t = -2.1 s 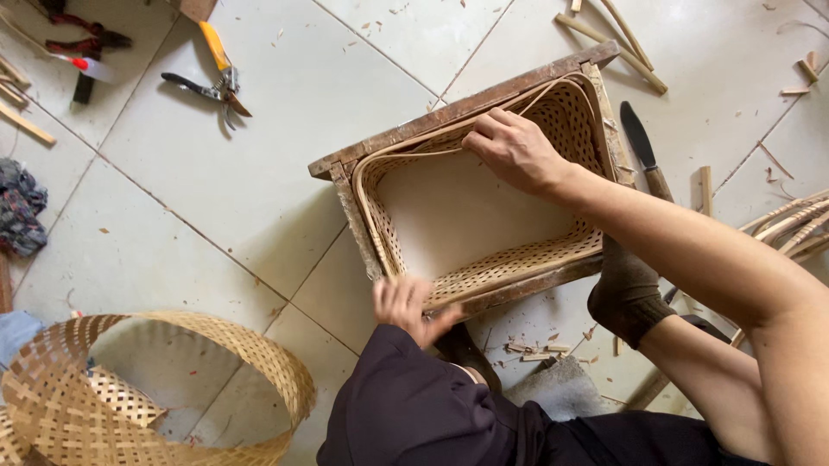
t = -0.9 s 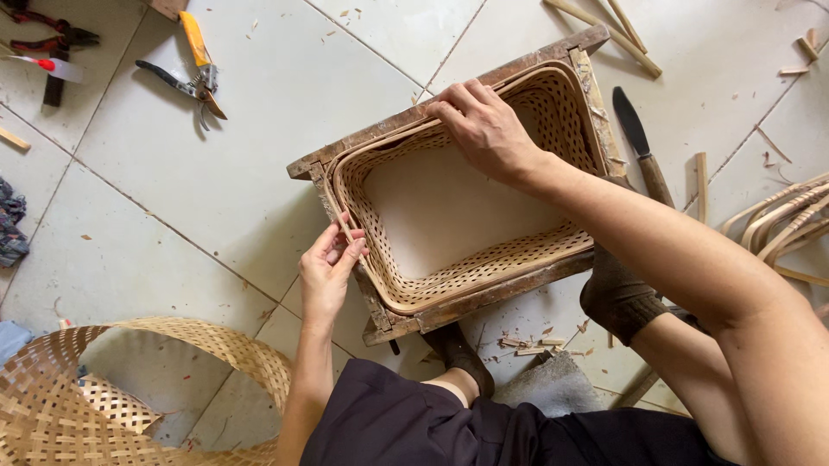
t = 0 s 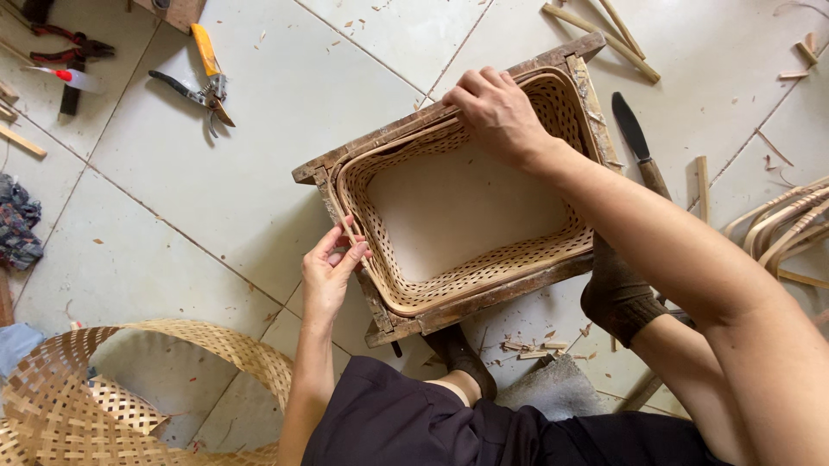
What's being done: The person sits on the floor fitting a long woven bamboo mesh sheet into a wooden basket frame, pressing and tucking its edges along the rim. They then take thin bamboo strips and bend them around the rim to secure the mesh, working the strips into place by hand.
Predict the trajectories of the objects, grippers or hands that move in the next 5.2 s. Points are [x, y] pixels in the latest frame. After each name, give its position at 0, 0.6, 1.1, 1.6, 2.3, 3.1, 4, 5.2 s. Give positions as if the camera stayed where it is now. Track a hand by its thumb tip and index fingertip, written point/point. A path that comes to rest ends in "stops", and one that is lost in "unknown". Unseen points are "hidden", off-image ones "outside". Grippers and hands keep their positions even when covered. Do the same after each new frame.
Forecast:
thin bent bamboo rim strip: hidden [436, 30] [507, 86] [468, 79] [465, 90] [474, 87] [460, 108] [439, 93]
left hand: [361, 244]/[350, 218] [313, 212]/[305, 187] [419, 298]/[418, 286] [417, 306]/[413, 299] [430, 329]/[416, 303] [434, 324]/[419, 303] [432, 330]/[421, 310] [433, 333]/[415, 318]
right hand: [457, 104]/[450, 97] [472, 316]/[430, 281] [504, 300]/[459, 288] [478, 299]/[447, 292] [473, 302]/[448, 296] [372, 229]/[380, 221] [570, 73]/[594, 45] [588, 102]/[593, 108]

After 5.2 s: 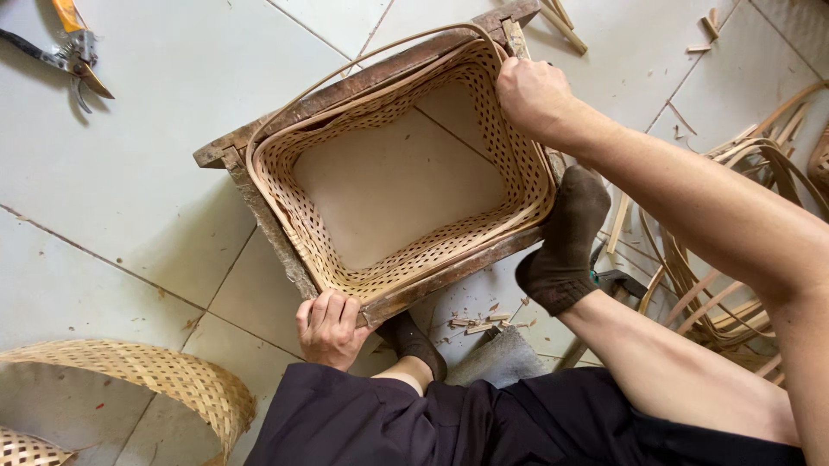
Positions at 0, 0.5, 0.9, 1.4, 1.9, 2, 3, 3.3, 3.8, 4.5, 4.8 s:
woven bamboo mesh sheet: [434, 249] [434, 249] [434, 249] [431, 271] [432, 255] [431, 253] [423, 239] stops
thin bent bamboo rim strip: [363, 58] [361, 56] [368, 65] [367, 63] [370, 67] [371, 68] [384, 56] [382, 91] [381, 99] [392, 114] [394, 102]
left hand: [375, 316]/[355, 303] [376, 309]/[356, 294] [375, 312]/[355, 287] [384, 295]/[353, 282] [388, 300]/[355, 287] [387, 300]/[357, 288] [385, 312]/[362, 295] [384, 314]/[362, 295] [380, 312]/[359, 296] [382, 131]/[386, 88] [387, 110]/[394, 81]
right hand: [514, 73]/[519, 79] [541, 233]/[537, 197] [541, 214]/[546, 209] [531, 204]/[538, 199] [525, 206]/[531, 203] [518, 210]/[521, 205] [302, 230]/[307, 211] [293, 235]/[301, 205] [373, 112]/[373, 109] [398, 128]/[386, 104] [379, 237]/[369, 193]

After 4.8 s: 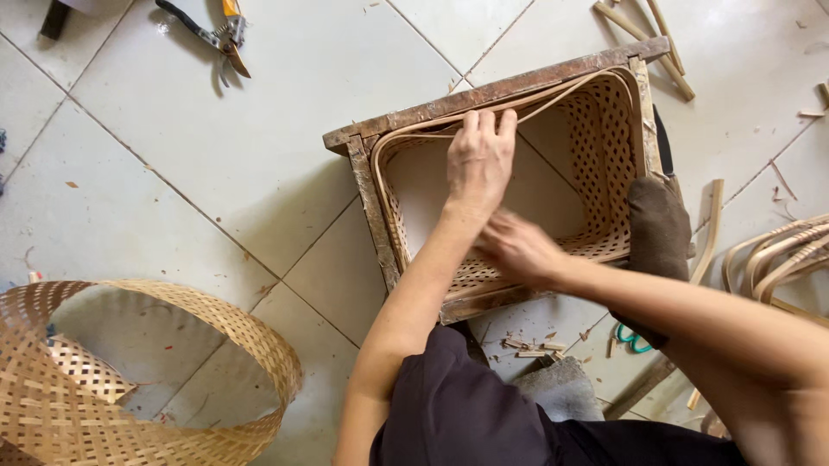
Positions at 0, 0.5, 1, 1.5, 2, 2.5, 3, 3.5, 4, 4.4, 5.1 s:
thin bent bamboo rim strip: [499, 126] [500, 134] [502, 136] [512, 131] [503, 132] [490, 136] [489, 130] [483, 151] [481, 148] [480, 140] [480, 157]
left hand: [490, 132]/[504, 106] [502, 143]/[505, 131] [503, 145]/[507, 129] [518, 143]/[517, 130] [506, 143]/[507, 132] [487, 139]/[500, 123] [492, 139]/[500, 121] [498, 153]/[495, 150] [501, 144]/[490, 150] [503, 142]/[493, 140] [519, 149]/[491, 87]
right hand: [465, 251]/[462, 207] [384, 220]/[388, 196] [387, 220]/[387, 198] [398, 218]/[395, 200] [392, 221]/[389, 194] [512, 222]/[508, 215] [641, 167]/[655, 145] [641, 149]/[639, 145] [640, 143]/[651, 143] [727, 234]/[703, 209] [494, 302]/[496, 290]

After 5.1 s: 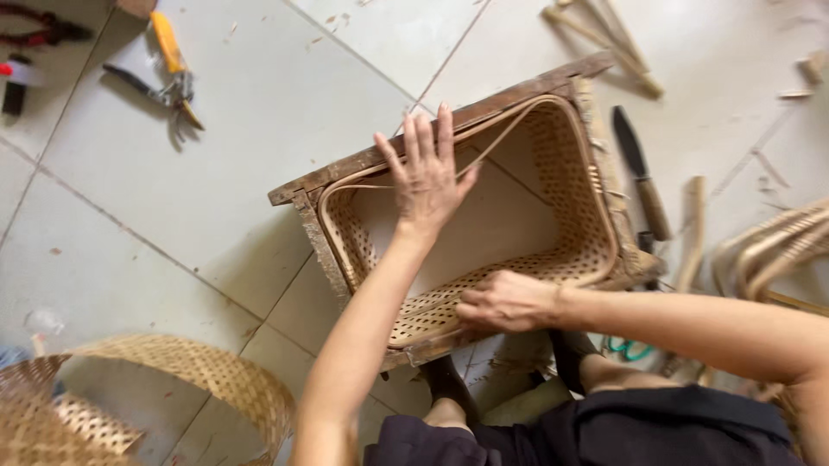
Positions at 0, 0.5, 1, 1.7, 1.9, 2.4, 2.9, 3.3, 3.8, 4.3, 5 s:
thin bent bamboo rim strip: [440, 179] [445, 175] [440, 162] [441, 158] [438, 164] [438, 162] [442, 152] [438, 151] stops
left hand: [480, 165]/[440, 108] [483, 163]/[435, 116] [480, 154]/[436, 129] [475, 153]/[433, 126] [485, 240]/[466, 207] [514, 323]/[496, 276] [501, 327]/[496, 276] [502, 326]/[500, 276] [509, 322]/[507, 279] [508, 322]/[502, 278] [487, 310]/[495, 284]
right hand: [472, 324]/[475, 310] [454, 330]/[459, 313] [442, 322]/[447, 303] [450, 317]/[448, 294] [568, 292]/[550, 263] [584, 273]/[587, 254] [339, 268]/[361, 255] [352, 267]/[371, 253] [350, 263]/[371, 253] [351, 264]/[373, 256] [353, 273]/[374, 262]

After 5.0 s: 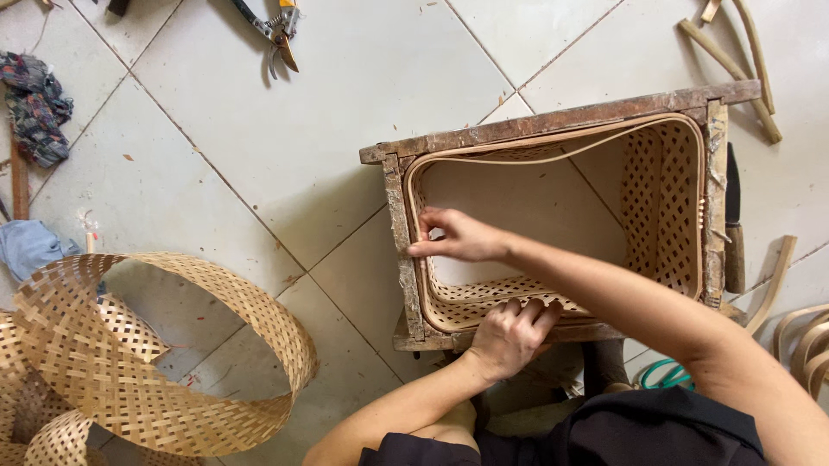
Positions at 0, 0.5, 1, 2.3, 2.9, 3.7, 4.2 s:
wooden basket frame: [554, 223] [554, 223] [523, 207] [516, 252] [528, 257] [525, 261] [520, 260]
woven bamboo mesh sheet: [518, 289] [518, 289] [547, 284] [484, 319] [475, 309] [471, 316] [467, 315]
thin bent bamboo rim strip: [544, 159] [547, 165] [536, 144] [576, 216] stops
wooden-handled knife: [733, 220] [733, 220] [733, 220] [757, 170] [487, 111] [440, 107] [423, 104]
left hand: [537, 327]/[553, 303] [544, 341]/[546, 310] [494, 329]/[500, 286] [494, 290]/[515, 276] [392, 224]/[401, 189] [393, 227]/[391, 211] [391, 230]/[389, 219]
right hand: [412, 257]/[433, 250] [407, 257]/[423, 249] [552, 248]/[550, 241] [612, 172]/[586, 153] [432, 168]/[423, 156] [416, 187]/[431, 171] [414, 186]/[433, 171]

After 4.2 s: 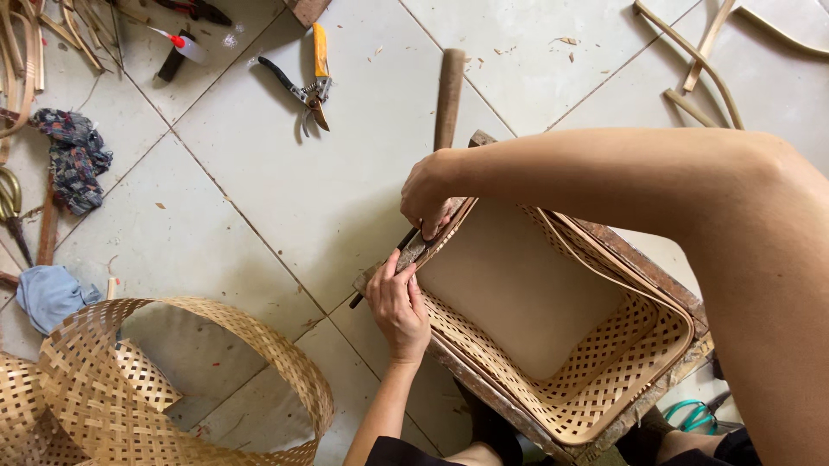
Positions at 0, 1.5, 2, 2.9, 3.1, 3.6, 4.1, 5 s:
wooden basket frame: [538, 304] [523, 322] stops
woven bamboo mesh sheet: [486, 360] [496, 388] stops
thin bent bamboo rim strip: [583, 261] [561, 269] [557, 267] [559, 265] [558, 264] [556, 254] [569, 256] [559, 266]
wooden-handled knife: [440, 162] outside outside outside outside outside hidden hidden
left hand: [411, 276]/[410, 265] [650, 373]/[634, 346] [646, 374]/[634, 349] [615, 406]/[623, 350] [614, 404]/[623, 351] [611, 395]/[619, 346] [614, 355]/[614, 328] [568, 284]/[574, 220]
right hand: [432, 235]/[449, 221] [618, 409]/[627, 415] [635, 419]/[622, 422] [591, 429]/[593, 437] [596, 431]/[586, 432] [610, 431]/[605, 441] outside [474, 350]/[463, 325]

